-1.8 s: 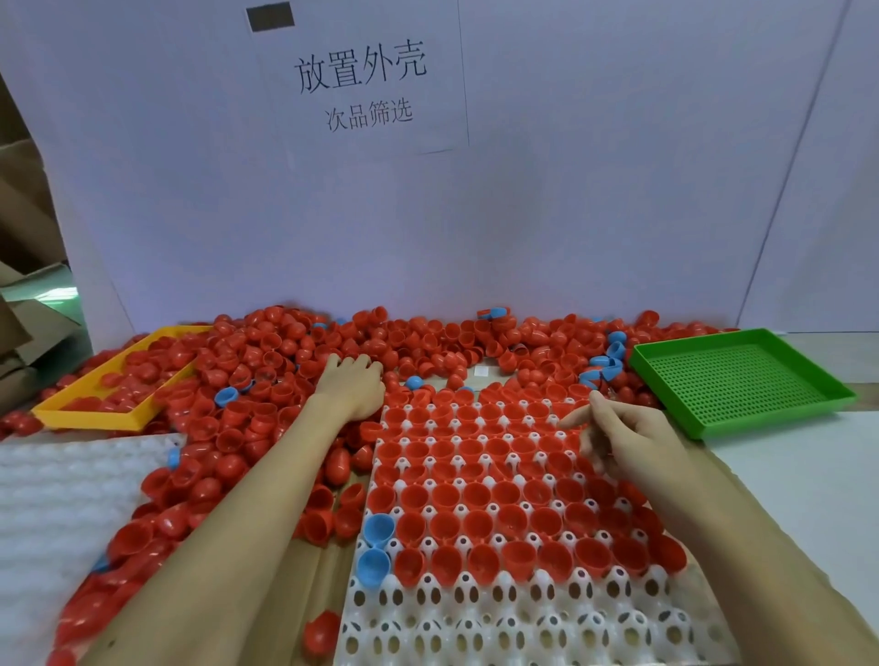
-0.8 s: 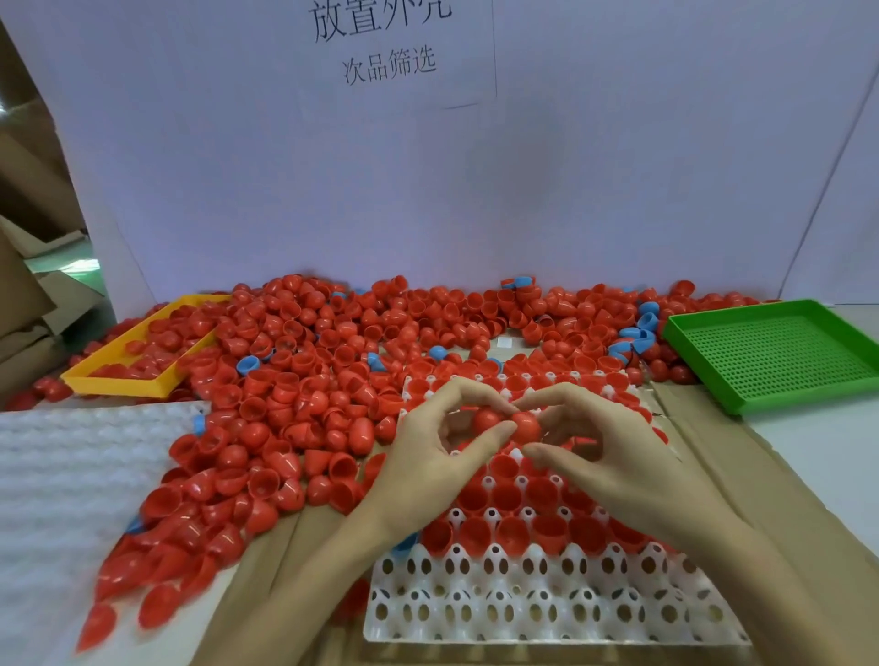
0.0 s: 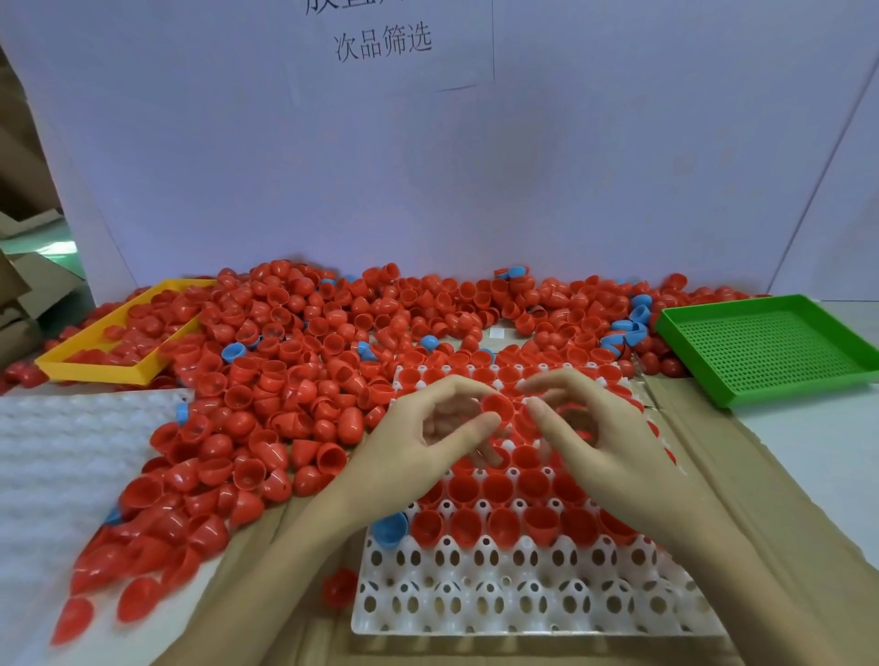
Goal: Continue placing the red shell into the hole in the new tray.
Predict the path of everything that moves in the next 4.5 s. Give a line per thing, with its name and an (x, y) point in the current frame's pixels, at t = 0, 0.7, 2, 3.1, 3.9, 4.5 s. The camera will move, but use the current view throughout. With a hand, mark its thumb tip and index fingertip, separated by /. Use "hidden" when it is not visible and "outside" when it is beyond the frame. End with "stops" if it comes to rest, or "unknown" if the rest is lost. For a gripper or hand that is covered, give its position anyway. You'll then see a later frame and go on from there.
red plastic shell: (527, 423) (480, 458) (383, 608) stops
red plastic shell: (496, 409) (466, 433) (387, 561) stops
left hand: (496, 418)/(504, 398) (470, 408)/(480, 413) (357, 393)/(360, 378) (356, 365)/(364, 357) (371, 384)/(385, 384) (419, 366)/(418, 360)
right hand: (529, 406)/(519, 400) (486, 454)/(478, 442) (441, 442)/(446, 455) (476, 429)/(469, 440) (485, 424)/(469, 388) (485, 425)/(464, 403)

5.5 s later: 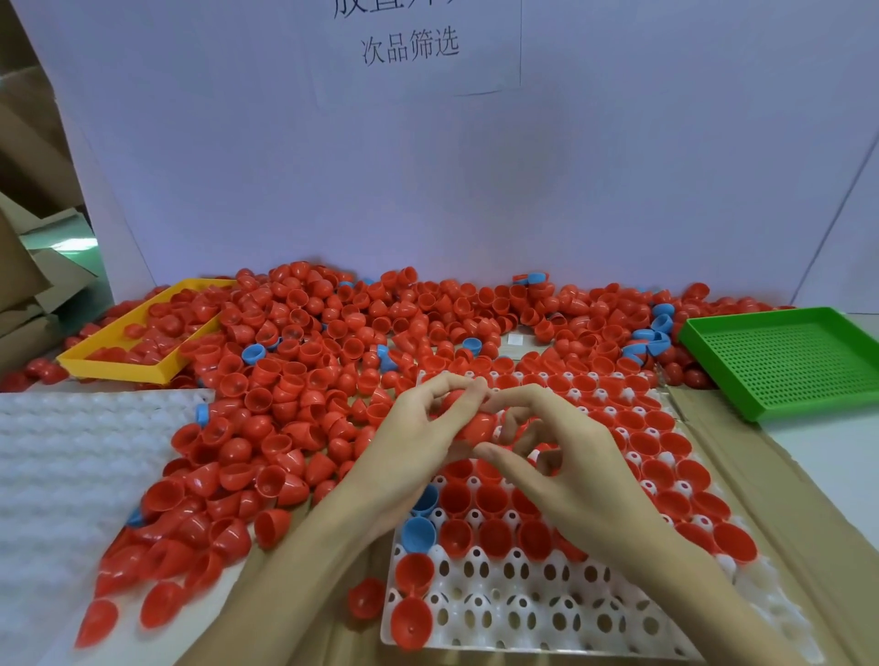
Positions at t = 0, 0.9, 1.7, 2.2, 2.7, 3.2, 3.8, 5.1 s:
red plastic shell: (478, 428) (504, 404) (483, 469) (494, 488) (491, 478) (454, 626) stops
red plastic shell: (453, 404) (465, 407) (489, 435) (511, 464) (495, 445) (458, 573) stops
left hand: (480, 375)/(501, 394) (502, 416)/(494, 381) (501, 415)/(492, 373) (459, 396)/(460, 413) (457, 393)/(459, 412) (429, 388)/(430, 394) (352, 396)/(348, 378) (362, 384)/(342, 349)
right hand: (482, 449)/(484, 412) (520, 404)/(494, 406) (506, 437)/(501, 432) (485, 468)/(474, 450) (510, 438)/(497, 428) (453, 543)/(434, 544) (475, 490)/(459, 496) (514, 431)/(513, 384)

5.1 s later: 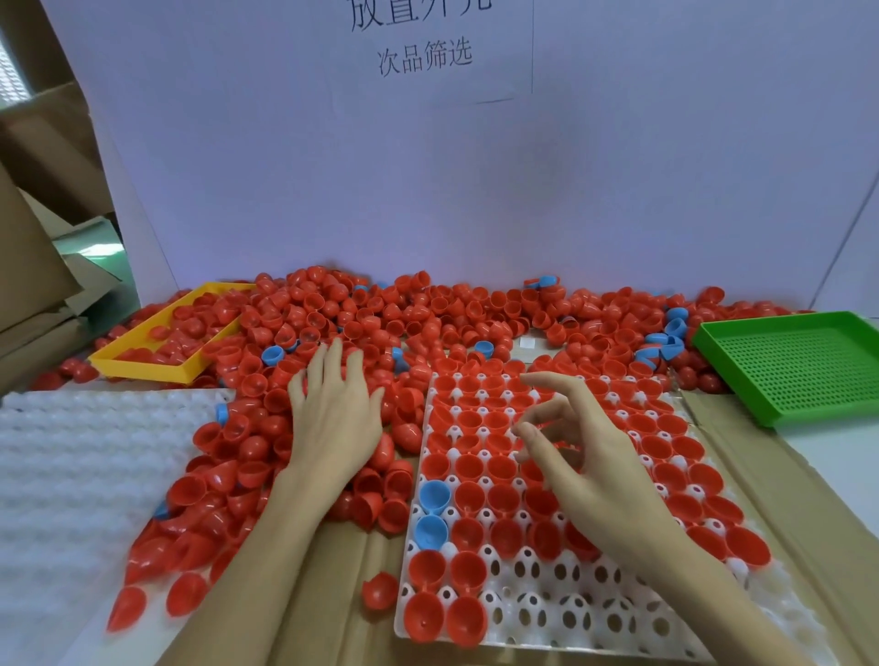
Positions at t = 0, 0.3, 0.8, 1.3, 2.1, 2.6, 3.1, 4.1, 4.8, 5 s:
left hand: (376, 385)/(357, 351) (375, 389)/(364, 393) (349, 358)/(360, 339) (395, 341)/(391, 340) (416, 395)/(416, 385) (365, 390)/(384, 378) (376, 382)/(373, 379) (432, 392)/(447, 369) (377, 374)/(371, 346) (385, 380)/(381, 356)
right hand: (525, 432)/(524, 385) (523, 434)/(520, 391) (524, 431)/(517, 395) (538, 421)/(532, 389) (538, 427)/(521, 403) (538, 430)/(519, 410) (537, 430)/(519, 415) (536, 427)/(522, 405) (530, 421)/(519, 395) (538, 417)/(525, 397)

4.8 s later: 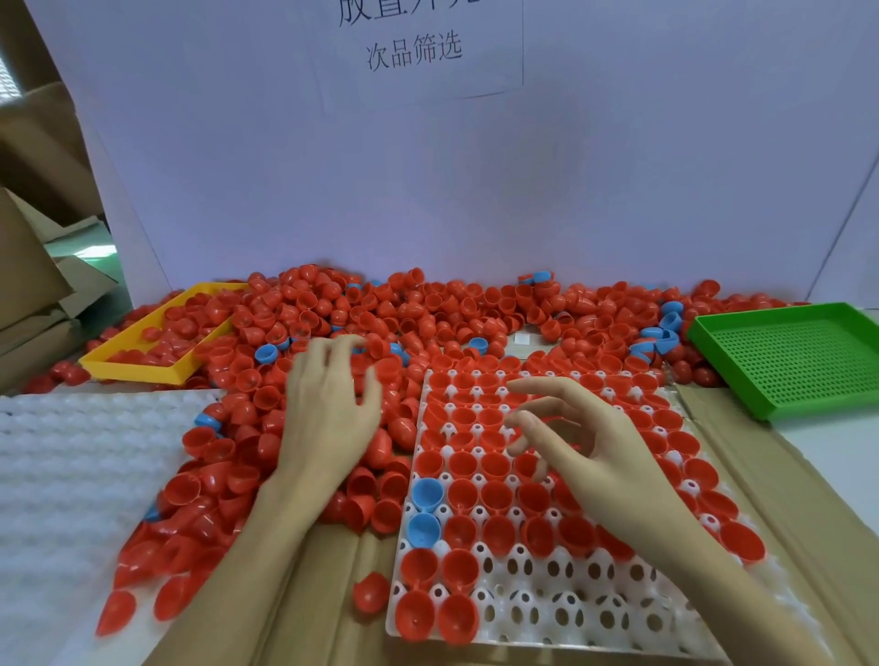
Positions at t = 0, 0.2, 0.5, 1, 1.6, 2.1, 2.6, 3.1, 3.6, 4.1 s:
red plastic shell: hidden hidden hidden (438, 399) (520, 405) (505, 421) (516, 394) (508, 428) (492, 516) (507, 625)
red plastic shell: hidden hidden hidden (418, 371) (488, 385) (493, 409) (505, 416) (500, 412) (497, 477) (501, 572)
left hand: (369, 372)/(363, 345) (378, 379)/(373, 355) (403, 381)/(409, 362) (436, 381)/(410, 369) (482, 404)/(474, 382) (483, 405)/(488, 392) (497, 415)/(510, 411) (497, 411)/(498, 399) (457, 385)/(477, 400) (427, 376)/(441, 411)
right hand: (521, 418)/(511, 391) (529, 414)/(516, 393) (529, 416)/(513, 399) (519, 424)/(505, 396) (508, 435)/(520, 393) (510, 434)/(507, 416) (526, 414)/(514, 397) (521, 427)/(511, 418) (496, 487)/(494, 483) (505, 593)/(497, 572)

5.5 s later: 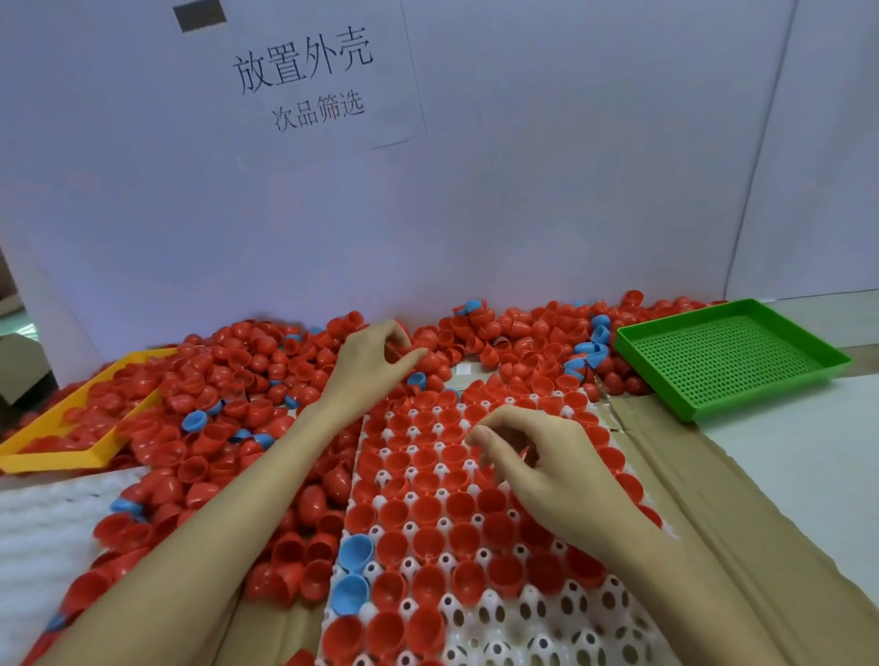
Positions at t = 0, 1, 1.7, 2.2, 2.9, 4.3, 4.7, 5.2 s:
red plastic shell: (400, 350) (434, 466) (419, 446) (454, 593) outside stops
red plastic shell: hidden (405, 447) (412, 480) (476, 542) (469, 624) stops
red plastic shell: hidden hidden hidden hidden hidden hidden (433, 363) (474, 422)
left hand: (422, 351)/(409, 352) (405, 461)/(408, 426) (392, 437)/(429, 489) (369, 439)/(396, 468) (379, 432)/(388, 443) (440, 368)/(438, 364) (431, 377)/(433, 372) (455, 429)/(450, 435)
right hand: (479, 429)/(471, 443) (438, 475)/(430, 445) (421, 484)/(414, 455) (442, 583)/(446, 571) (434, 525)/(449, 532) (479, 436)/(469, 455) (481, 440)/(471, 460) (474, 439)/(462, 393)

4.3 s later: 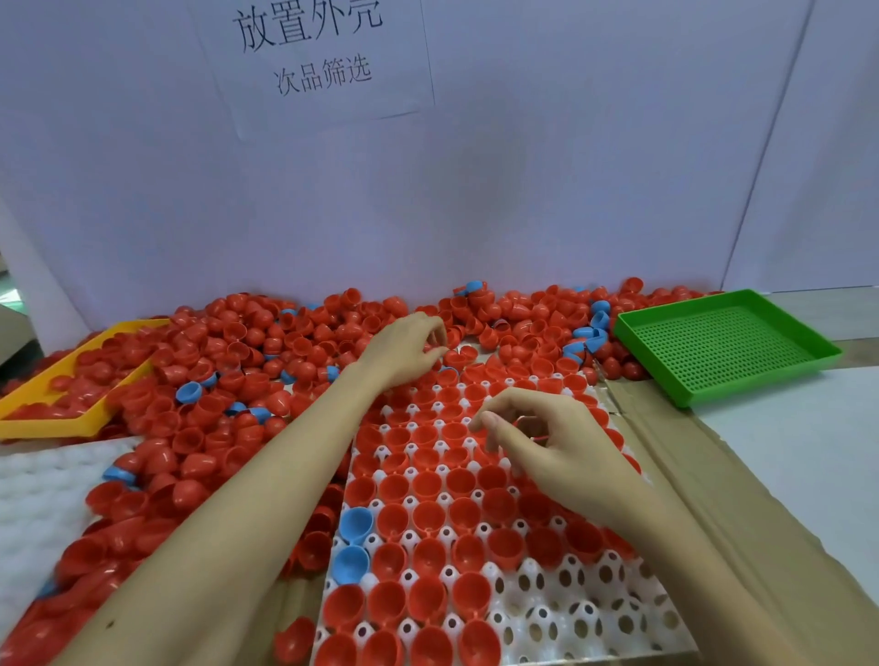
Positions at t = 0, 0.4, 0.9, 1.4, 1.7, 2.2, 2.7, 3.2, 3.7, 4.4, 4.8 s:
red plastic shell: hidden (434, 342) (480, 398) (462, 431) (455, 453) (477, 475) (527, 613) (524, 644) stops
red plastic shell: hidden hidden (455, 424) (433, 414) (438, 421) (454, 447) (522, 557) (515, 591) stops
red plastic shell: hidden hidden hidden hidden hidden hidden hidden hidden (462, 352) (472, 347) (486, 429)
red plastic shell: hidden hidden hidden hidden hidden hidden hidden hidden hidden (475, 332) (459, 425)
left hand: (441, 347)/(439, 344) (431, 356)/(433, 352) (462, 405)/(455, 411) (422, 428)/(430, 403) (426, 425)/(447, 404) (405, 409)/(418, 390) (388, 409)/(404, 410) (413, 417)/(427, 415) (456, 347)/(457, 355) (452, 357)/(465, 332) (456, 447)/(463, 395)
right hand: (485, 413)/(474, 431) (486, 416)/(476, 436) (480, 416)/(470, 369) (463, 422)/(458, 392) (457, 444)/(443, 430) (472, 463)/(464, 457) (497, 580)/(511, 572) (478, 541)/(516, 543) (475, 481)/(505, 509) (504, 400)/(508, 434) (477, 441)/(464, 415)

